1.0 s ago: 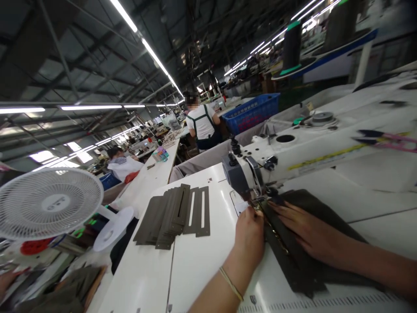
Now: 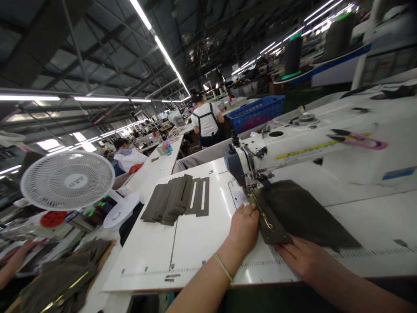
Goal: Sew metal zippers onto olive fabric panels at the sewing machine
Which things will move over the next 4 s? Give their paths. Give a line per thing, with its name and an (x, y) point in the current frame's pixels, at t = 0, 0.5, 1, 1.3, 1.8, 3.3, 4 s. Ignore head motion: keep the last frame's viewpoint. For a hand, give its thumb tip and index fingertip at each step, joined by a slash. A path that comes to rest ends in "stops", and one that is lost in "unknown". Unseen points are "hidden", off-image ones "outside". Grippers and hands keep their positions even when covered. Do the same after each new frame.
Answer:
olive fabric panel with metal zipper: (296, 215) (292, 206) (286, 199) (285, 196) stops
left hand: (256, 219)/(261, 213) (255, 213)/(258, 207) (253, 204)/(256, 204) (251, 202)/(254, 202) (252, 216)/(255, 204) (257, 213)/(260, 203) (257, 215)/(262, 211)
right hand: (287, 248)/(270, 244) (282, 236)/(267, 236) (275, 224)/(262, 225) (272, 219)/(259, 221) (265, 199)/(258, 202) unknown

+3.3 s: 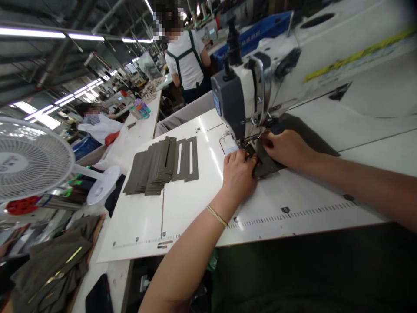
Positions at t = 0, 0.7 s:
left hand: (251, 170)/(255, 158) (253, 173)/(259, 167)

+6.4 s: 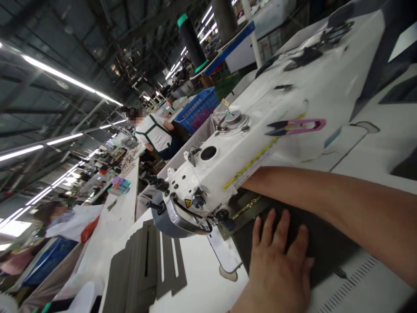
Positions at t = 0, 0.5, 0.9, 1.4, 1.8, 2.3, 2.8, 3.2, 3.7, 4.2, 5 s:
olive fabric panel with metal zipper: (287, 230) (289, 246) (283, 233) (283, 234) (286, 231) (279, 228) (278, 226) (276, 229) (293, 299) (285, 292) (269, 224)
left hand: (315, 263)/(309, 227) (226, 245)/(229, 237) (220, 235)/(225, 233) (230, 245)/(231, 238) (230, 238)/(230, 238) (228, 234)/(229, 237) (225, 232)/(226, 235) (222, 242)/(226, 239) (239, 274)/(248, 269) (243, 252)/(240, 245) (233, 258)/(241, 260)

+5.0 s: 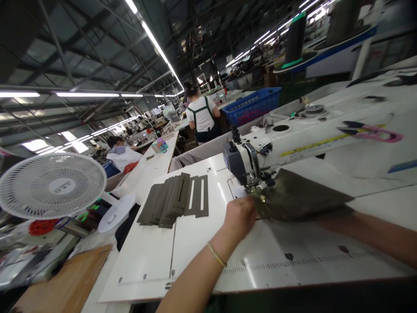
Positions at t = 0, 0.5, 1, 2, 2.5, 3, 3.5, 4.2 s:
olive fabric panel with metal zipper: (296, 197) (304, 222) (304, 227) (299, 223) (297, 222) (294, 213) (294, 211) (294, 204)
left hand: (253, 208)/(259, 212) (257, 213)/(260, 213) (259, 217)/(260, 211) (254, 206)/(260, 201) (260, 206)/(262, 203) (255, 204)/(257, 201) (261, 224)/(267, 216) (259, 219)/(265, 213)

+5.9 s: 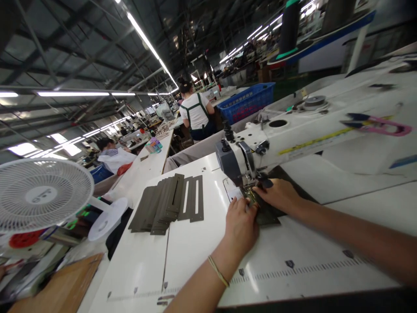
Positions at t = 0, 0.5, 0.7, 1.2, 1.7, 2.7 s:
olive fabric panel with metal zipper: (279, 193) (283, 192) (281, 190) (282, 190) (279, 186) (280, 185)
left hand: (253, 219)/(258, 205) (255, 212)/(259, 210) (254, 210)/(259, 208) (255, 212)/(260, 210) (250, 210)/(254, 203) (249, 202)/(251, 205)

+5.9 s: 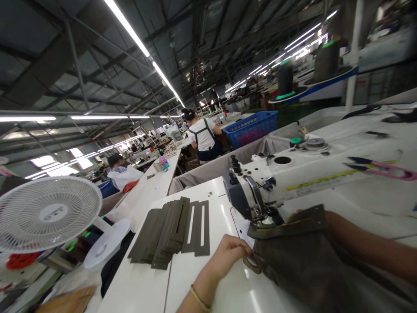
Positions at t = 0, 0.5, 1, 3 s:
olive fabric panel with metal zipper: (313, 261) (324, 262) (316, 255) (310, 247)
left hand: (255, 247)/(254, 258) outside/(368, 285) (256, 243)/(257, 231) (257, 234)/(261, 239)

